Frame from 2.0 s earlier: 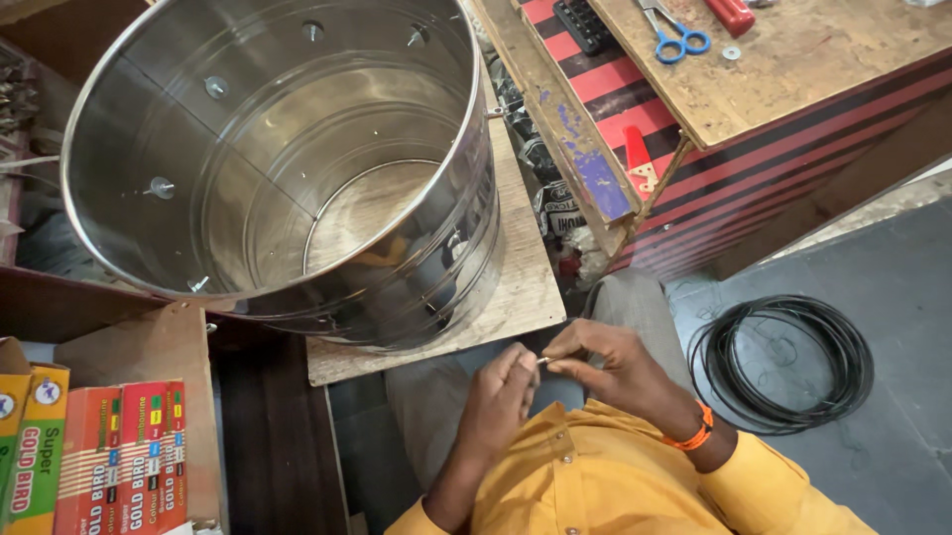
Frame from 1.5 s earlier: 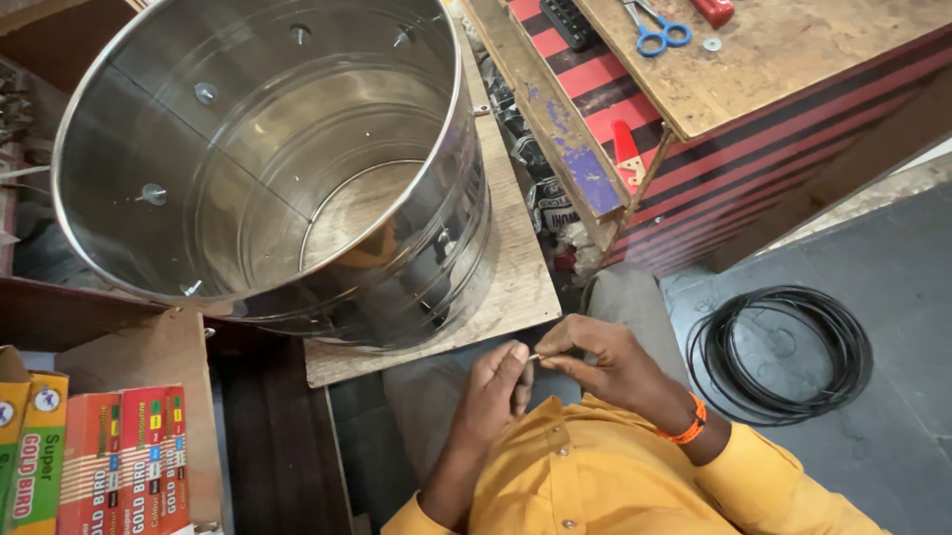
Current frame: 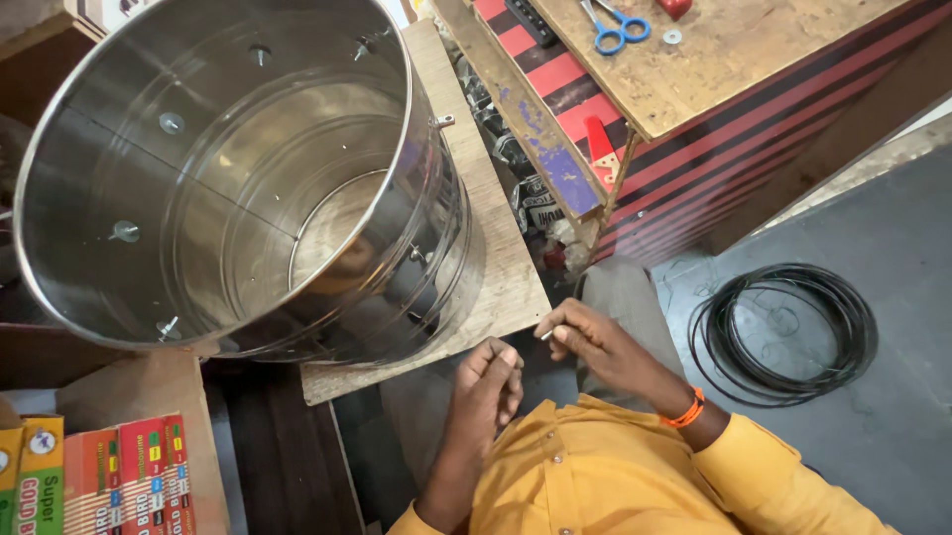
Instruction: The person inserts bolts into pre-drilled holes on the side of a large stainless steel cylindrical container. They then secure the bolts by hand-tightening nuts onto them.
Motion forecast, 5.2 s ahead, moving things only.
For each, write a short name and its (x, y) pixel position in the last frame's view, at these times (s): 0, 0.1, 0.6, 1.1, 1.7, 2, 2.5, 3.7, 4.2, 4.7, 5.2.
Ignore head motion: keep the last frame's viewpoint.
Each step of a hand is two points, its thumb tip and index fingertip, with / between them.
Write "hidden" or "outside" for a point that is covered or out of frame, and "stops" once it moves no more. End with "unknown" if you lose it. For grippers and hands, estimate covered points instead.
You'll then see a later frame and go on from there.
left hand: (508, 351)/(514, 366) (501, 346)/(511, 359) (536, 210)/(534, 221) outside outside outside outside unknown
right hand: (555, 332)/(540, 335) (561, 330)/(549, 335) (547, 341)/(542, 343) (551, 343)/(545, 343) (551, 346)/(547, 346) (550, 347)/(546, 349) (549, 346)/(546, 349) (553, 350)/(552, 353) (550, 354)/(548, 356) (554, 350)/(553, 352) (558, 350)/(555, 353)

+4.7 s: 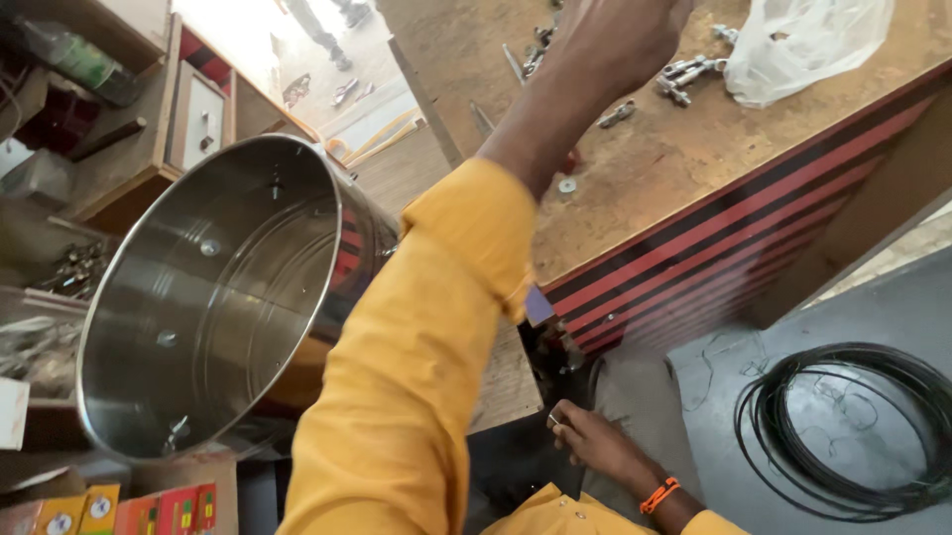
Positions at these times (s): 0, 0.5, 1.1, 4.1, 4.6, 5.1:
plain metal disc: hidden (527, 384) (472, 443) hidden hidden hidden
right hand: (556, 426)/(556, 428) (562, 425)/(561, 427) (550, 416)/(543, 408) unknown

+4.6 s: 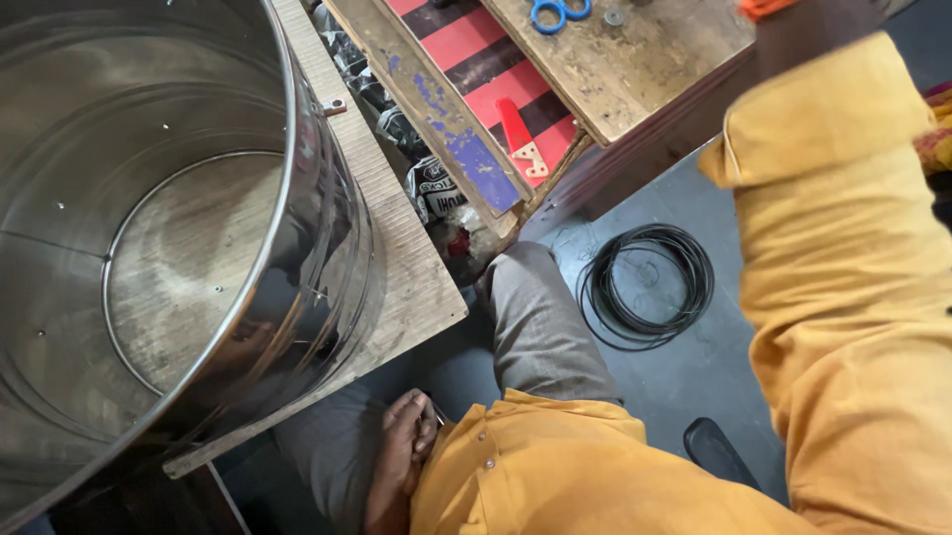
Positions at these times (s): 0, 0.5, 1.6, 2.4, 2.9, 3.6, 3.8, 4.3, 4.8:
small steel bolt: hidden hidden (508, 303) (442, 382) (423, 403) (461, 378) (464, 370) (483, 364) (481, 368)
plain metal disc: hidden hidden hidden (398, 373) (400, 378) (437, 386) (439, 389) (492, 37) outside
left hand: (420, 396)/(423, 416) (420, 381)/(423, 407) (409, 365)/(419, 357) (393, 374)/(399, 376) (402, 380)/(409, 380) (417, 400)/(430, 404) (422, 394)/(432, 402) (483, 25)/(469, 34) outside

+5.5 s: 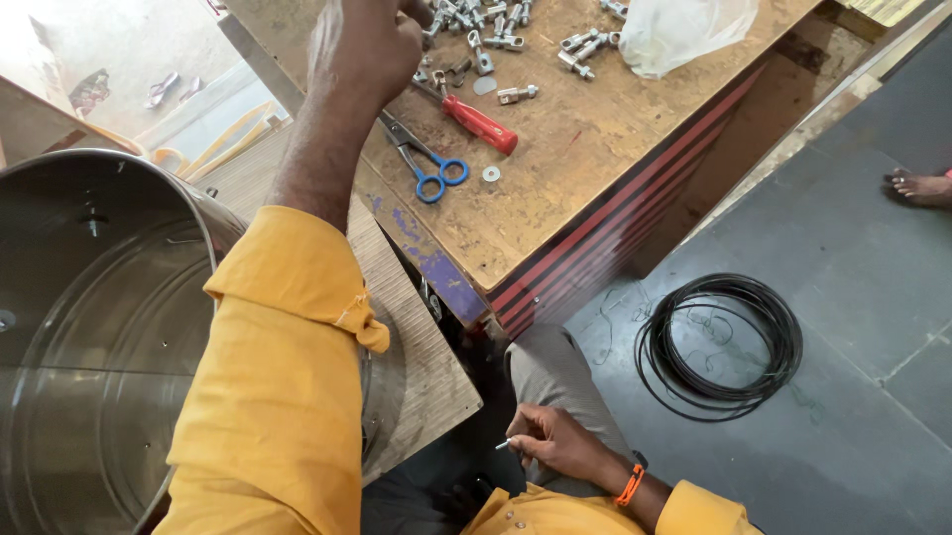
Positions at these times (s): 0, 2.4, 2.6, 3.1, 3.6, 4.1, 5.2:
small steel bolt: (503, 444) (506, 439) (504, 441) (504, 421) (512, 434) (500, 431) (505, 422)
flat metal washer: (491, 174) (491, 174) (491, 174) (491, 174) (491, 174) (491, 174) (467, 341)
right hand: (509, 442)/(516, 443) (512, 438)/(519, 439) (514, 440)/(519, 439) (513, 418)/(518, 419) (514, 433)/(517, 432) (508, 431)/(511, 431) (519, 420)/(512, 416)

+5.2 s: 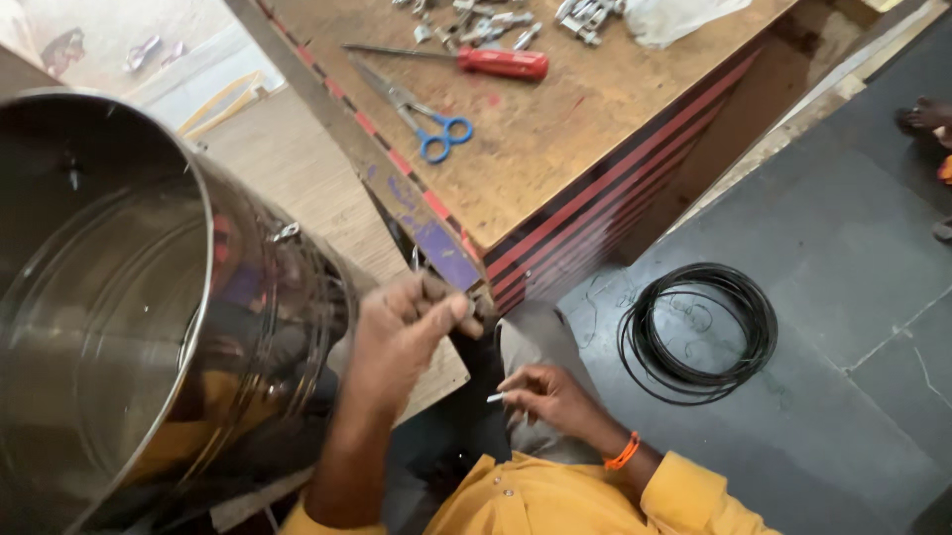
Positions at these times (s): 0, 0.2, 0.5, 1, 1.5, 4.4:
small steel bolt: (495, 397) (501, 371) (485, 386) (476, 380) (530, 382) (521, 410)
flat metal washer: (469, 305) (461, 358) (475, 376) hidden hidden hidden
left hand: (460, 296)/(461, 302) (451, 356)/(459, 361) (463, 376)/(471, 379) (468, 380)/(463, 378) (511, 190)/(493, 189) outside
right hand: (509, 396)/(502, 392) (518, 376)/(513, 368) (501, 396)/(501, 381) (486, 401)/(496, 395) (545, 392)/(545, 384) (529, 413)/(524, 407)

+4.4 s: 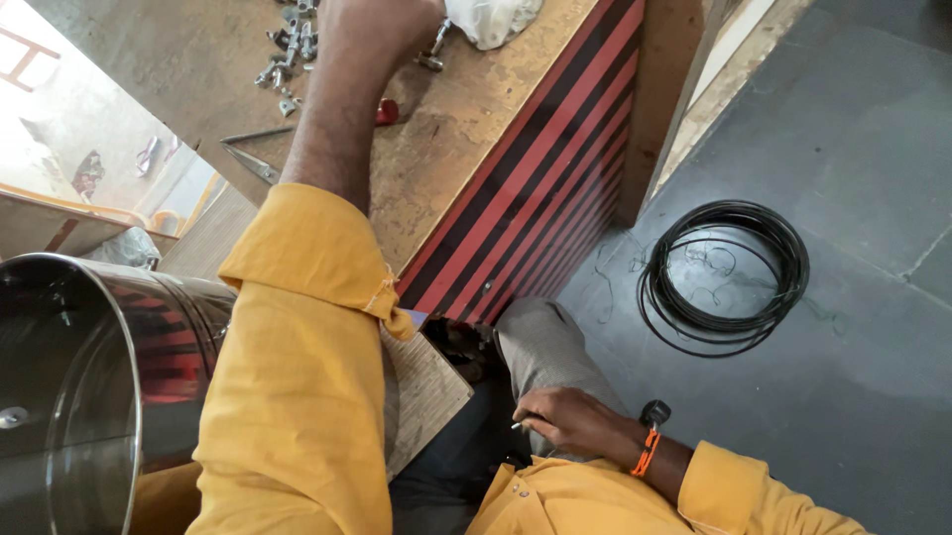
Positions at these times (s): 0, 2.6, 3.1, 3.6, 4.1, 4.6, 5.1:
small steel bolt: (518, 425) (521, 424) (524, 422) (528, 422) (534, 422) (533, 408) (524, 386)
white plastic bag of washers: (494, 18) (519, 10) outside stops
dull metal washer: hidden hidden hidden hidden hidden (305, 120) (381, 419)
left hand: outside/(419, 3) (479, 11)/outside unknown
right hand: (525, 427)/(520, 421) (528, 428)/(526, 422) (530, 425)/(528, 420) (535, 423)/(530, 417) (540, 420)/(535, 415) (542, 407)/(535, 399) (533, 385)/(525, 382)

